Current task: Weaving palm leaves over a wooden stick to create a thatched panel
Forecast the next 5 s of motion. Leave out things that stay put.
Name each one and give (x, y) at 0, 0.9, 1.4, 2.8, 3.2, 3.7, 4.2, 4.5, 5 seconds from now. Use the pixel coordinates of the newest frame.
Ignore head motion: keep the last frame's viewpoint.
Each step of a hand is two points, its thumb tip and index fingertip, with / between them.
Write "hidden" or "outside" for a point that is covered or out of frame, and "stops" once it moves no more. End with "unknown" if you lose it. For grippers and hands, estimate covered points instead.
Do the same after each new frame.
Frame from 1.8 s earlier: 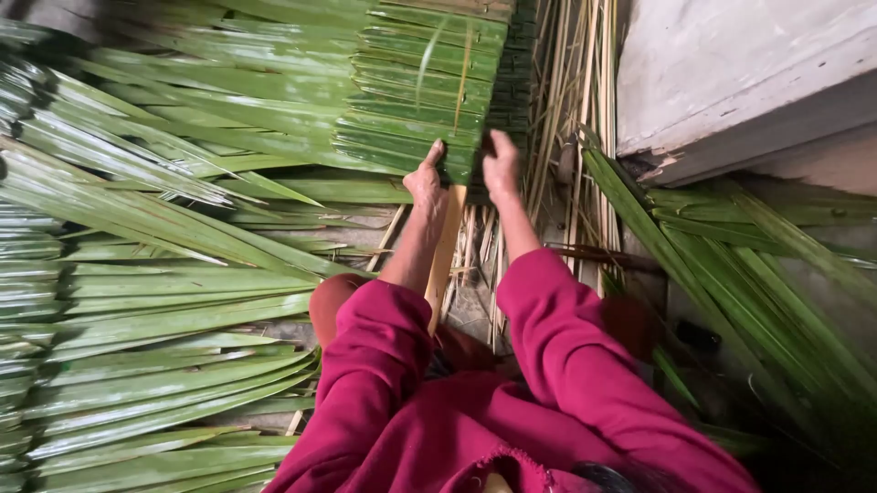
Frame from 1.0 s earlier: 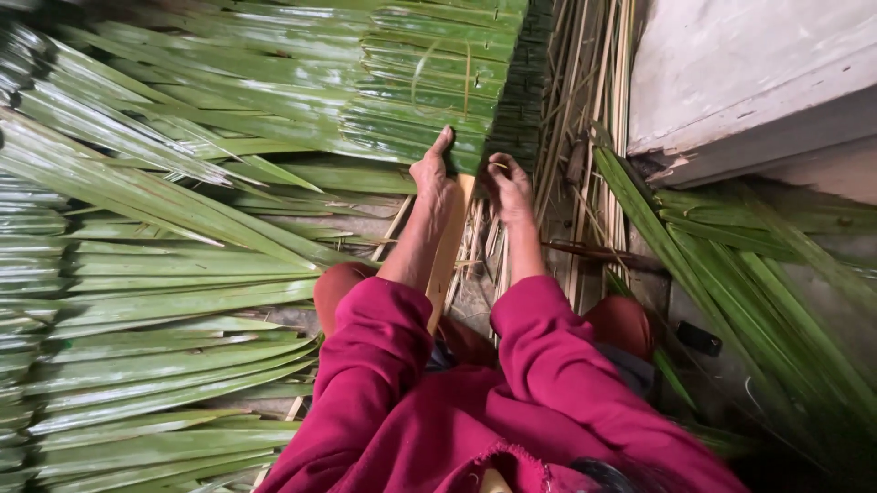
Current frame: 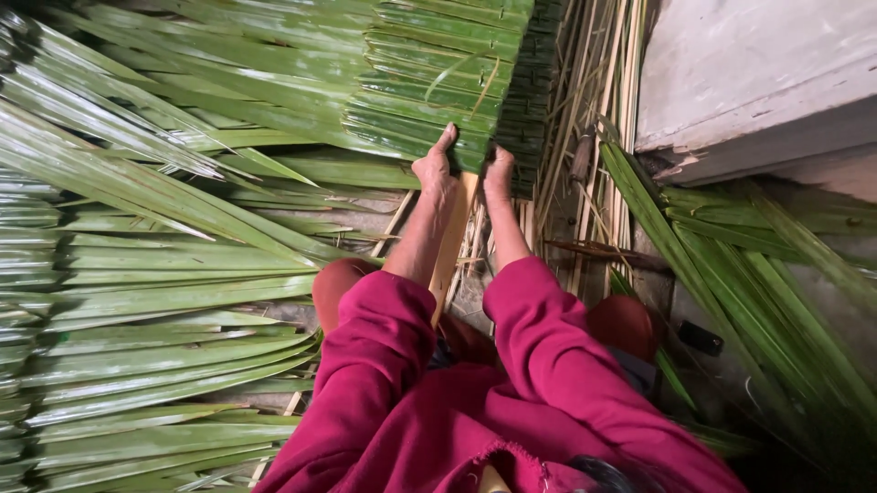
thatched palm panel on wooden stick: (438, 82) (434, 85) (428, 99) (433, 100) (433, 89) (434, 96) (430, 81) (431, 82) (435, 76)
thin stitching strip: (486, 82) (491, 96) (480, 106) (480, 135) (466, 120) (450, 187) (463, 110) stops
left hand: (454, 121)/(441, 140) (449, 130)/(444, 143) (434, 203)/(425, 194) (444, 166)/(451, 127) (442, 165)/(446, 129) (446, 166)/(452, 132) (436, 164)/(445, 125) (436, 162)/(447, 124) (439, 158)/(451, 123)
right hand: (488, 141)/(488, 136) (455, 156)/(458, 154) (449, 167)/(452, 154) (497, 131)/(490, 122) (486, 115)/(500, 107) (405, 221)/(404, 214) (490, 100)/(491, 91) (481, 94)/(471, 87) (473, 93)/(471, 95)

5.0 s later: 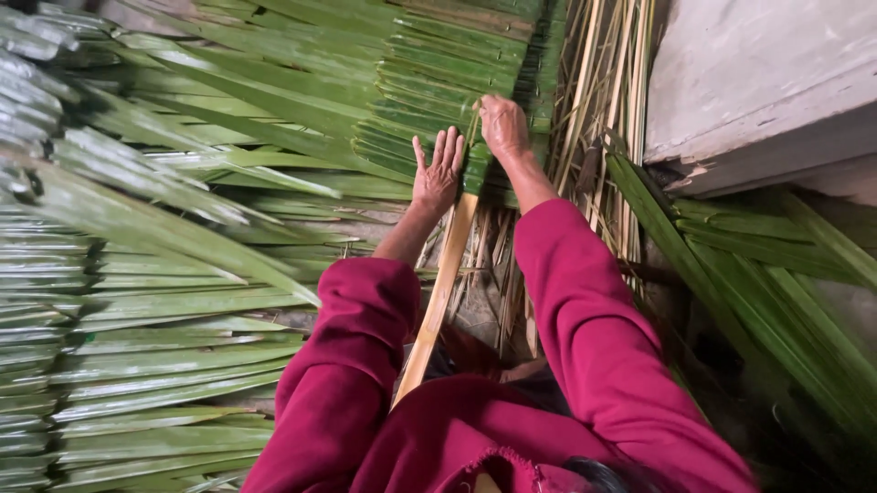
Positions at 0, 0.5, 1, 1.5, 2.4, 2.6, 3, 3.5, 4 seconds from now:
thatched palm panel on wooden stick: (447, 93) (436, 105) (433, 111) (435, 109) (438, 112) (440, 111) (438, 113) (435, 114) (432, 117)
thin stitching strip: (471, 123) (471, 127) (466, 128) (469, 128) (470, 131) (469, 132) (468, 145) stops
right hand: (482, 109)/(480, 111) (456, 173)/(459, 170) (452, 170)/(462, 173) (453, 173)/(461, 174) (449, 182)/(461, 179) (448, 181)/(457, 183) (455, 178)/(463, 179) stops

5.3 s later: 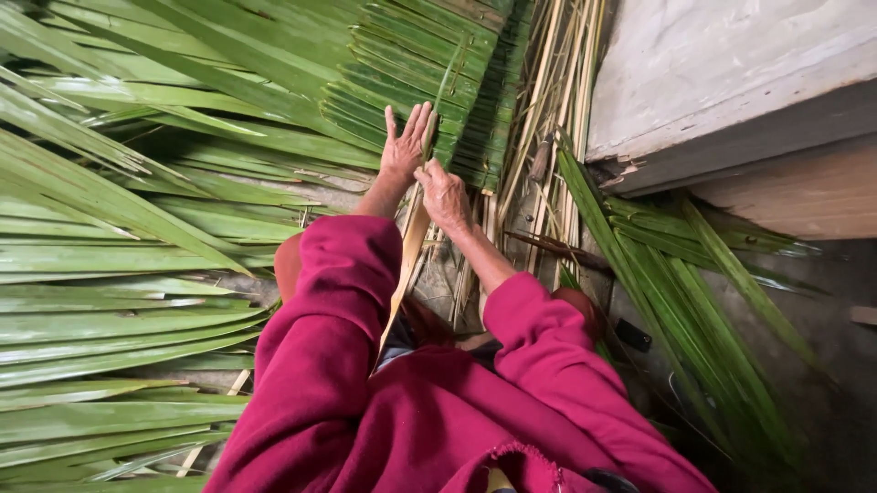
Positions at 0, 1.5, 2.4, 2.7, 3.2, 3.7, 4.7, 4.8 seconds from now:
thin stitching strip: (438, 103) (443, 74) stops
long green palm leaf: hidden (599, 257) (590, 263) (600, 261) (539, 297) (518, 294) stops
bunch of loose palm leaves: (674, 312) (674, 312) (674, 312) (674, 312) (674, 312) (719, 260) (696, 284) (693, 288)
left hand: (429, 150)/(435, 115) (433, 206)/(424, 175) (490, 227)/(485, 200) (512, 250)/(497, 221) (502, 242)/(490, 239) (486, 260)/(478, 246) (494, 269)/(489, 254) (495, 270)/(488, 255)
right hand: (417, 171)/(424, 178) (588, 259)/(599, 255) (561, 266)/(580, 257) (573, 262)/(590, 254) (579, 242)/(594, 224) (688, 243)/(729, 209) (640, 290)/(660, 253) (636, 311)/(659, 257)

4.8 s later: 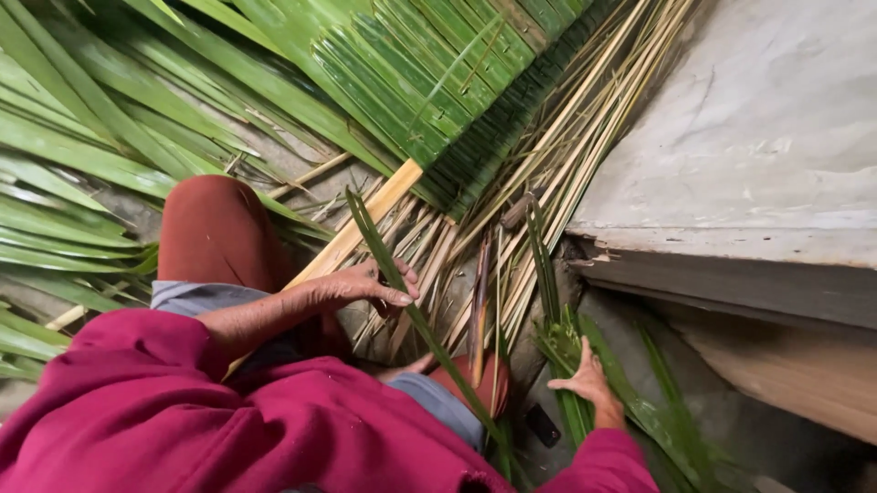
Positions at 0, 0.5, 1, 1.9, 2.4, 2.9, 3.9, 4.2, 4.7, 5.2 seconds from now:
long green palm leaf: (426, 334) (432, 340) (424, 352) (405, 345) (409, 330) (446, 293) (467, 246) (465, 249) (460, 256) (461, 264)
long green palm leaf: hidden hidden hidden hidden (533, 340) (541, 279) (497, 237) (495, 227) (494, 233) (490, 243)
bunch of loose palm leaves: (600, 386) (606, 390) (581, 385) (520, 318) (502, 328) stops
left hand: (411, 302)/(414, 283) (405, 303)/(413, 290) (403, 309)/(408, 290) (408, 304)/(401, 297) (418, 285)/(412, 281) (461, 240)/(461, 229) (479, 211)/(486, 193) (479, 217)/(480, 215) (453, 189)/(460, 188) (464, 202)/(463, 203)
right hand: (546, 385)/(586, 340) (563, 367)/(583, 351) (561, 364)/(579, 359) (512, 311)/(560, 312) (526, 345)/(540, 344) (533, 280)/(557, 268) (494, 238)/(506, 229) (460, 239)/(476, 221) (492, 252)/(502, 240) (486, 252)/(497, 244)

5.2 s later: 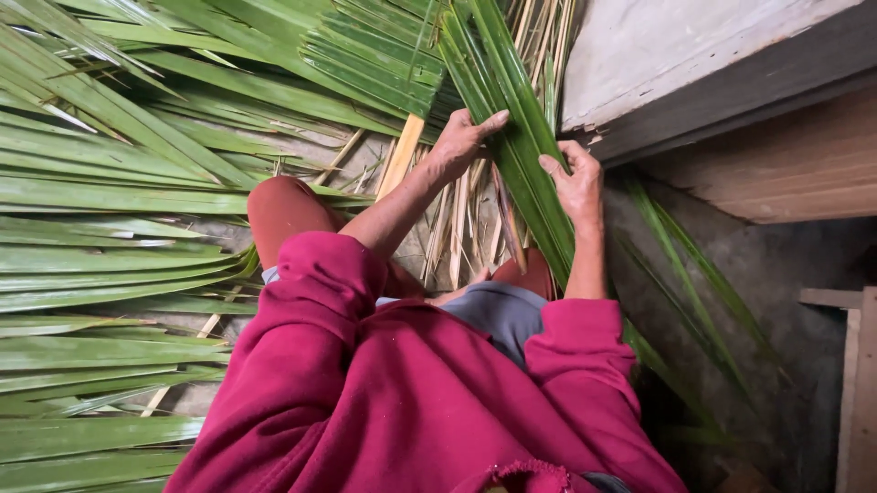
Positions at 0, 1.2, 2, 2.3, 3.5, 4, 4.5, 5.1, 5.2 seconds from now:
thatched palm panel on wooden stick: (381, 52) (381, 52) (381, 52) (381, 52) (374, 41) (382, 27) outside outside outside
long green palm leaf: (521, 178) (556, 216) (428, 146) (422, 144) (423, 151) (426, 146) (433, 125) (428, 116) (426, 115)
long green palm leaf: (543, 148) (569, 193) (435, 129) (433, 126) (433, 131) (437, 126) (445, 106) (438, 100) (437, 99)
left hand: (510, 116)/(507, 119) (496, 171)/(488, 177) (368, 116)/(360, 125) (391, 120)/(386, 129) (404, 117)/(394, 123) (407, 116)/(395, 122) (416, 93)/(404, 100) (415, 83)/(404, 93) (412, 82)/(401, 92)
right hand: (541, 159)/(548, 149) (551, 186)/(550, 172) (427, 136)/(423, 115) (426, 133)/(417, 118) (436, 141)/(426, 124) (420, 142)/(427, 120) (426, 120)/(433, 95) (431, 120)/(440, 93) (432, 120)/(445, 95)

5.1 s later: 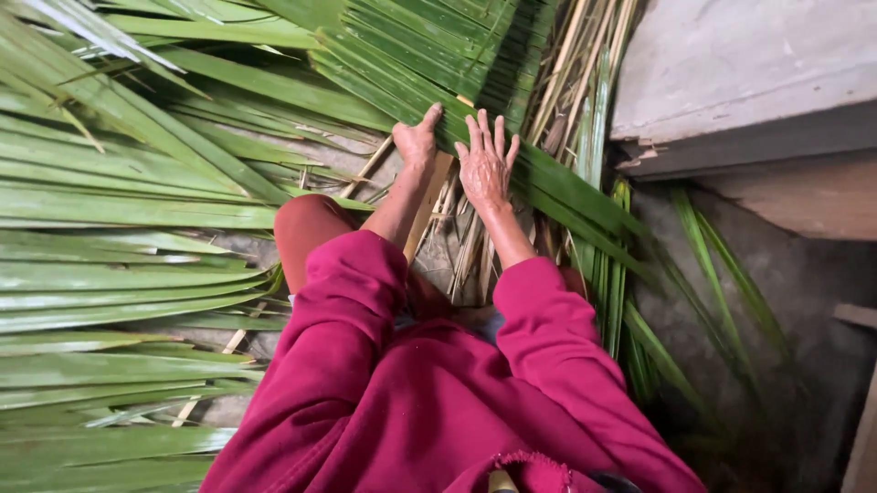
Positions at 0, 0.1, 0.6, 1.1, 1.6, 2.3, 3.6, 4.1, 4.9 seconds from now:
thatched palm panel on wooden stick: (425, 47) (423, 44) (426, 50) (430, 47) (438, 35) (445, 33) (441, 18) (446, 27) (442, 27)
long green palm leaf: (455, 140) (453, 137) (454, 138) (455, 139) (460, 138) (459, 138) (452, 133) (451, 133) (419, 112)
long green palm leaf: (467, 123) (466, 121) (468, 123) (470, 123) (474, 124) (475, 126) (467, 122) (463, 121) (427, 97)
left hand: (443, 104)/(431, 112) (440, 102)/(428, 110) (443, 101)/(429, 108) (447, 102)/(430, 112) (450, 95)/(433, 106) (456, 104)/(438, 108) (454, 96)/(434, 104) (464, 103)/(432, 122) (405, 74)/(386, 84)
right hand: (458, 145)/(469, 117) (460, 146)/(475, 119) (463, 132)/(493, 127) (462, 114)/(488, 130) (464, 107)/(482, 129) (469, 108)/(487, 129) (457, 99)/(472, 116) (455, 100)/(457, 108) (453, 105)/(458, 112)

